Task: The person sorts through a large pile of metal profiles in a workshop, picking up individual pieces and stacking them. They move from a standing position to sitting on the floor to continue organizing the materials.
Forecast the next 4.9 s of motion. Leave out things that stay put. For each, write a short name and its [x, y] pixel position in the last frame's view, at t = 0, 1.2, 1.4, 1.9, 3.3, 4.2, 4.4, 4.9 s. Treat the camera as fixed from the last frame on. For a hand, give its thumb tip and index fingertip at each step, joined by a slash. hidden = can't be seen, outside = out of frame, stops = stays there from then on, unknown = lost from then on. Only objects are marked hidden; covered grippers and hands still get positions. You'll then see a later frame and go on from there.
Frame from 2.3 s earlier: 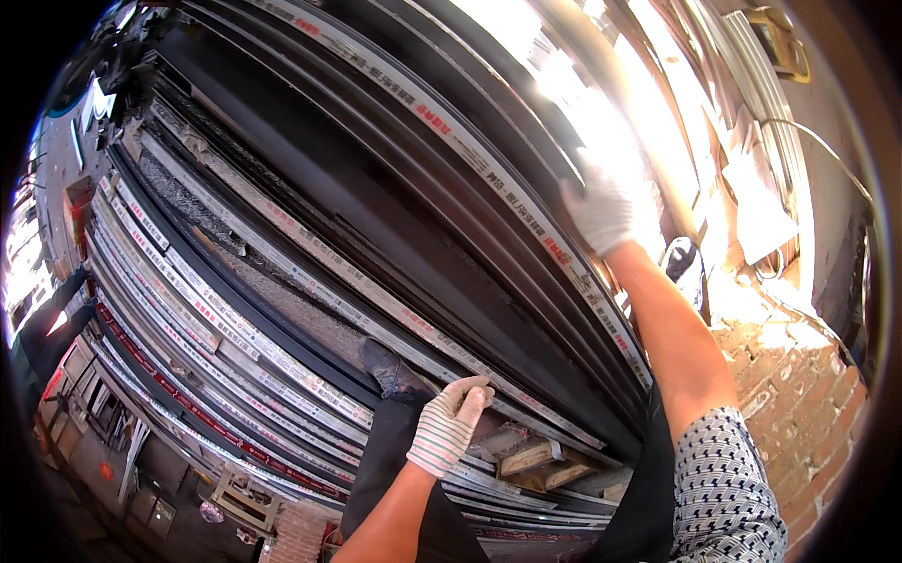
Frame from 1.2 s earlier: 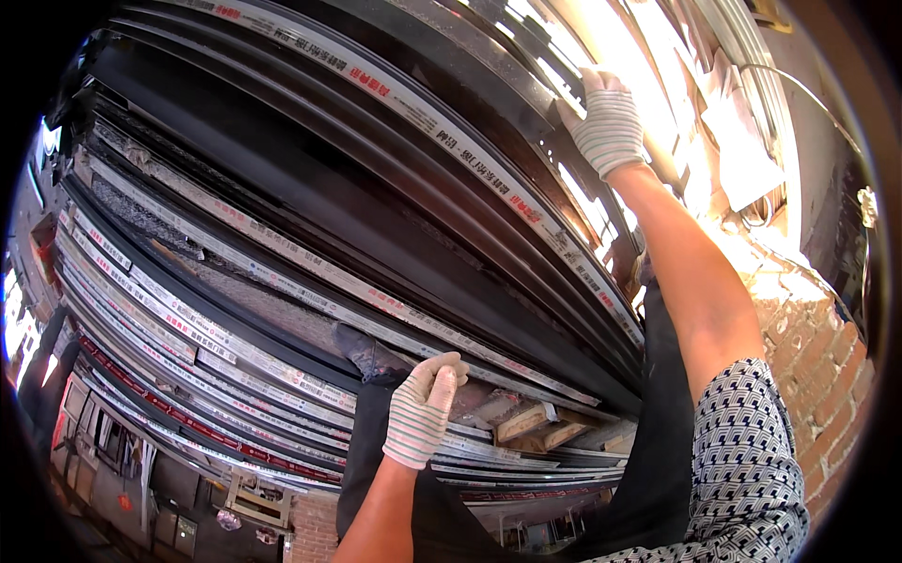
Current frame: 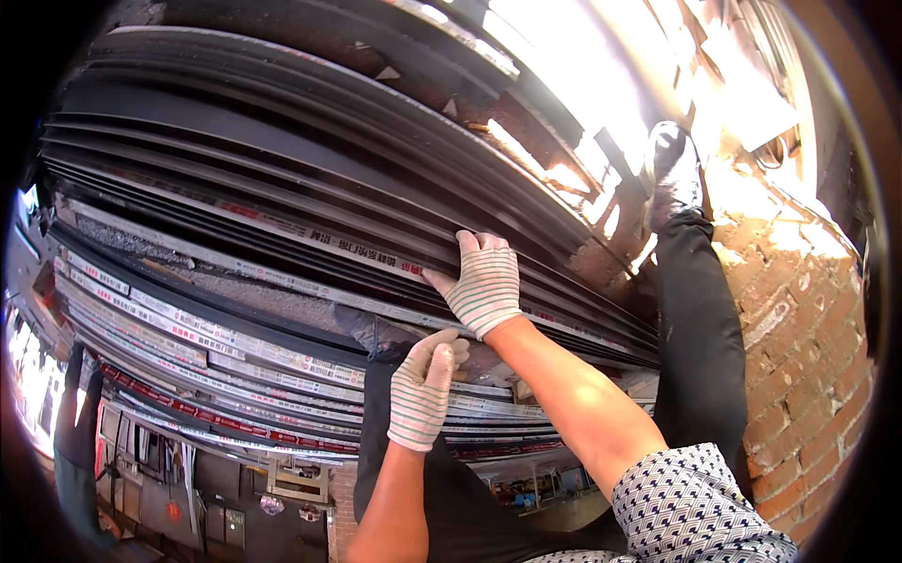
bundle of short grey profiles: [338, 148] [324, 69] [362, 38] [450, 15] [572, 85] [442, 5] stops
bundle of long black profiles: [296, 176] [296, 176] [296, 176] [296, 176] [296, 176] [346, 219] [340, 223] [330, 222]
right hand: [434, 274]/[463, 238] [496, 173]/[524, 143] [521, 151]/[547, 127] [546, 66]/[574, 55] [592, 167]/[597, 166] [506, 260]/[525, 250] [505, 269]/[525, 260] [492, 247]/[508, 219]

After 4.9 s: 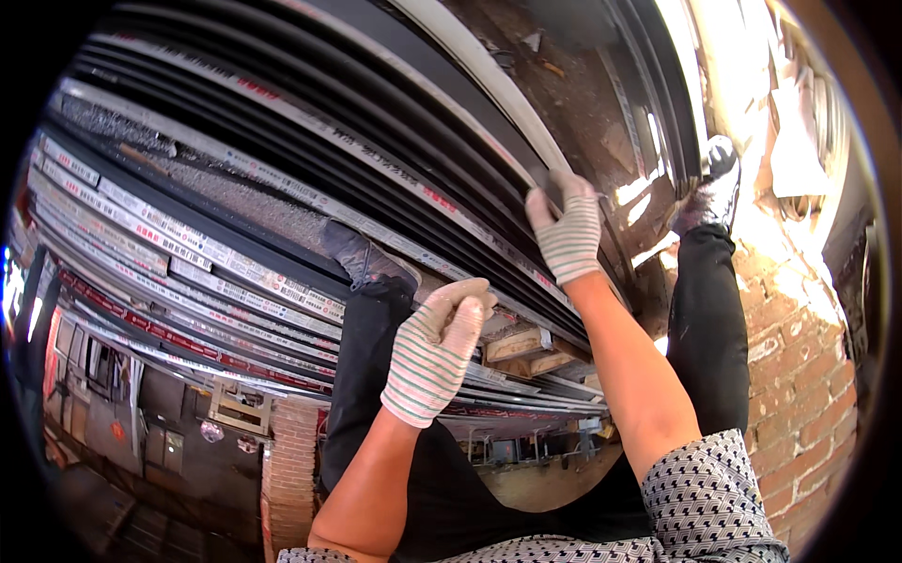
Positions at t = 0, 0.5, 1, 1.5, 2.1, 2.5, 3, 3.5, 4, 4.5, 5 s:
bundle of short grey profiles: [660, 77] [660, 77] [660, 77] [660, 77] [660, 77] [660, 77] outside outside hidden hidden hidden
bundle of long black profiles: [395, 99] [405, 119] [415, 30] [425, 9] [452, 30] stops
left hand: [475, 301]/[483, 287] [481, 311]/[492, 292] [488, 321]/[500, 300] [482, 319]/[492, 297] [472, 323]/[482, 303] [477, 317]/[487, 298] [473, 315]/[485, 295] [473, 313]/[485, 293] [474, 313]/[487, 295] [481, 312]/[490, 294] [485, 315]/[493, 295]
right hand: [531, 196]/[554, 172] [536, 175]/[562, 151] [513, 176]/[531, 129] [579, 132]/[581, 114] [435, 140]/[454, 112] [609, 81]/[625, 59] [681, 77]/[714, 60] [696, 72]/[718, 65] [643, 67]/[656, 34] [636, 79]/[661, 59] [666, 104]/[676, 83]

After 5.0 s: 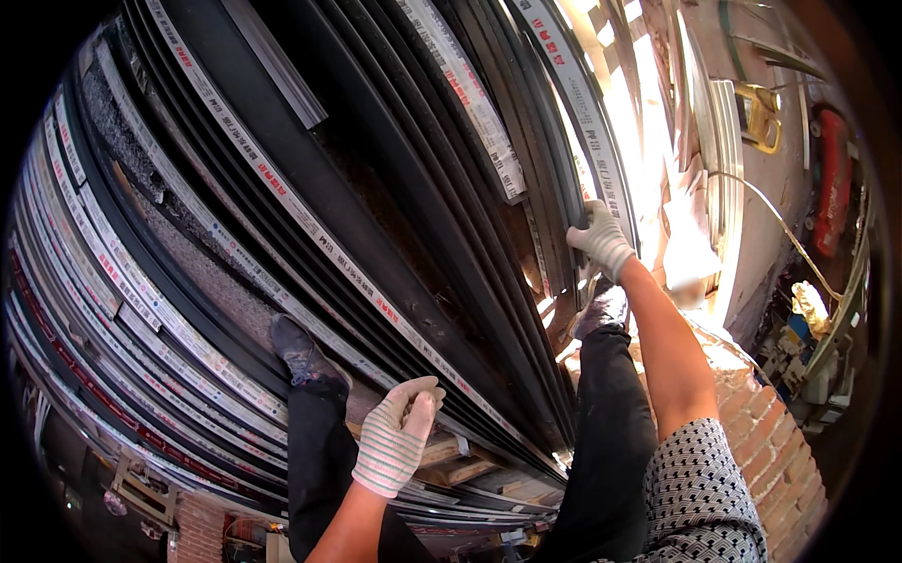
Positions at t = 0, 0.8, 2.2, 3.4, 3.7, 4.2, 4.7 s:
bundle of long black profiles: [444, 204] [444, 204] [444, 204] [424, 141] [459, 154] [343, 191] [343, 191]
narrow grey grooved profile: [557, 120] [430, 142] [167, 223] [176, 271] stops
wide flat black profile: [310, 190] [310, 190] [310, 190] [310, 190] [310, 190] [343, 211] [455, 181]
left hand: [429, 394]/[432, 383] [441, 390]/[439, 369] [291, 394]/[258, 368] [377, 380]/[360, 358] [390, 378]/[376, 359] [387, 381]/[372, 359] [399, 382]/[384, 358]
right hand: [568, 234]/[578, 216] [504, 394]/[509, 364] [266, 318]/[284, 293] [456, 203]/[468, 197] [518, 192]/[525, 184] [376, 249]/[403, 232] [489, 207]/[503, 210]

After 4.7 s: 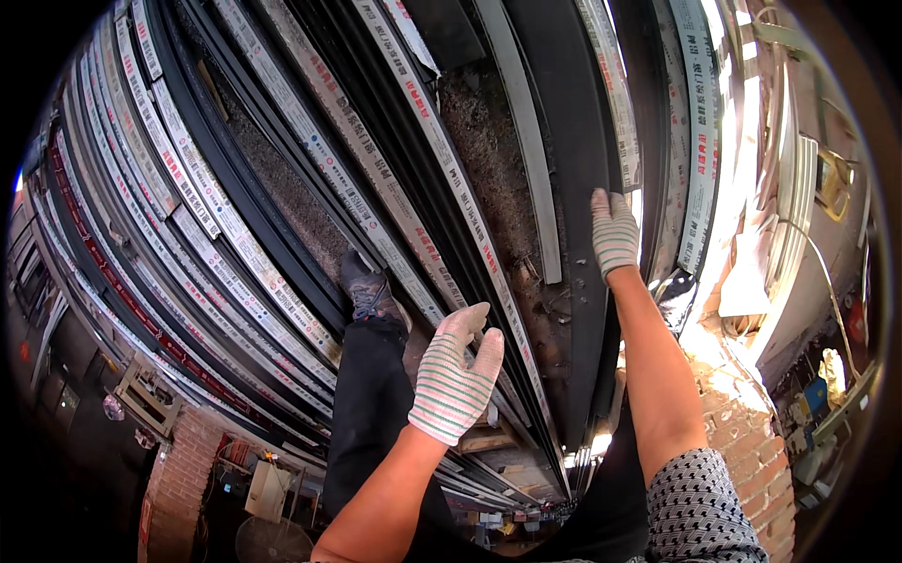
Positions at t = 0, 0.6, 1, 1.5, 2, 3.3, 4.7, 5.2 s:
black profile bundle with white label strip: [444, 162] [432, 140] [518, 121] [437, 56] stops
dusty dark brown profile: hidden [406, 170] [406, 170] [423, 162] [446, 155] [372, 77] stops
profile with dusty beige label film: [369, 155] [369, 155] [369, 155] [369, 155] [369, 155] [305, 93] [343, 110] [343, 110]
long profile with pale blue-white label film: [327, 162] [327, 162] [327, 162] [327, 162] [327, 162] [327, 162] [299, 140] [321, 126]
left hand: [495, 333]/[480, 307] [488, 336]/[476, 309] [487, 334]/[477, 306] [477, 341]/[467, 313] [477, 339]/[467, 308] [437, 330]/[432, 304] [431, 341]/[429, 313] [442, 338]/[438, 309]
right hand: [601, 189]/[607, 195] [459, 207]/[489, 193] [557, 187]/[582, 171] [462, 215]/[476, 208] [503, 220]/[513, 218] [410, 213]/[412, 179] [385, 235]/[416, 212] [443, 217]/[471, 209]

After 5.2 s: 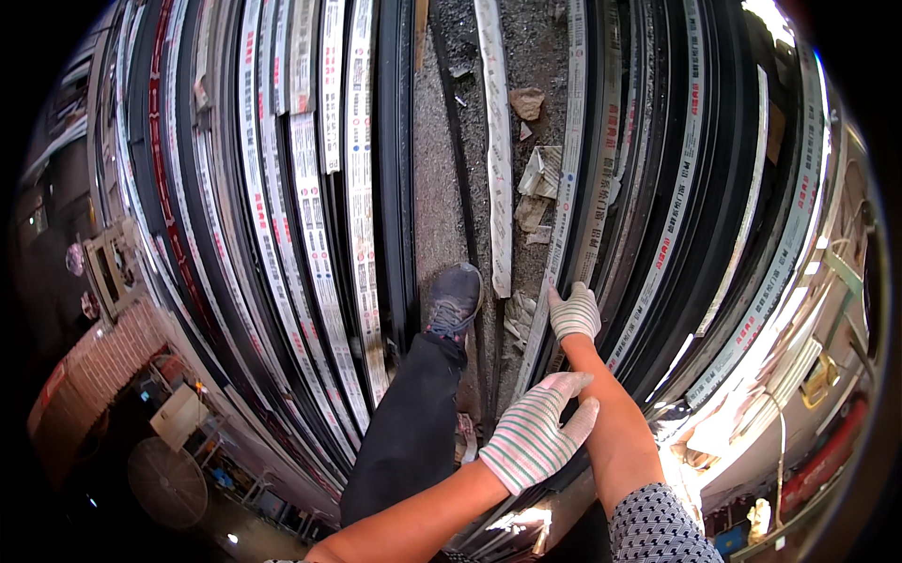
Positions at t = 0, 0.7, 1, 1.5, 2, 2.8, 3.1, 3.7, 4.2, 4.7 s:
long profile with pale blue-white label film: [569, 176] [562, 221] stops
short dark metal strip: hidden [573, 197] [571, 196] [582, 216] [576, 215] hidden hidden hidden hidden hidden
short profile with white film: [498, 141] [498, 141] [498, 141] [498, 141] [498, 141] [478, 126] [455, 121] [361, 61] stops
left hand: [589, 404]/[584, 378] [584, 407]/[580, 380] [581, 410]/[576, 382] [589, 410]/[585, 382] [589, 403]/[586, 379] [532, 392]/[536, 370] [538, 385]/[542, 361] [433, 392]/[444, 376] [368, 434]/[383, 433] [353, 469]/[369, 467]
right hand: [555, 286]/[575, 290] [556, 285]/[567, 289] [554, 283]/[566, 285] [569, 299]/[578, 293] [571, 307]/[581, 308] [499, 238]/[530, 229] [525, 238]/[556, 231] [590, 390]/[600, 386] [578, 403]/[592, 422] [300, 413]/[327, 423]

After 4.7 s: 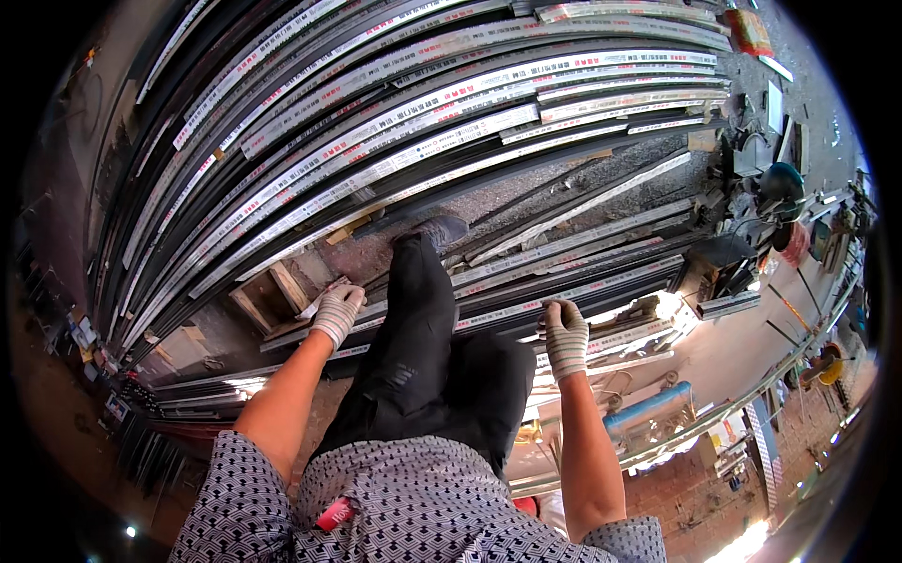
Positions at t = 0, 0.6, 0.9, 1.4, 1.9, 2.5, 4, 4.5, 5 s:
left hand: [360, 289]/[364, 293] [404, 293]/[403, 293] [465, 318]/[447, 307] [449, 351]/[426, 345] [420, 360]/[412, 357] [387, 372]/[391, 373] [348, 359]/[355, 361] [337, 351]/[344, 350] [245, 318]/[253, 316]
right hand: [553, 302]/[545, 304] [598, 257]/[592, 261] [613, 231]/[611, 237] [597, 230]/[598, 235] [558, 283]/[566, 284] [514, 309]/[525, 302] [490, 319]/[508, 313] [476, 322]/[496, 310] [508, 321]/[521, 313]

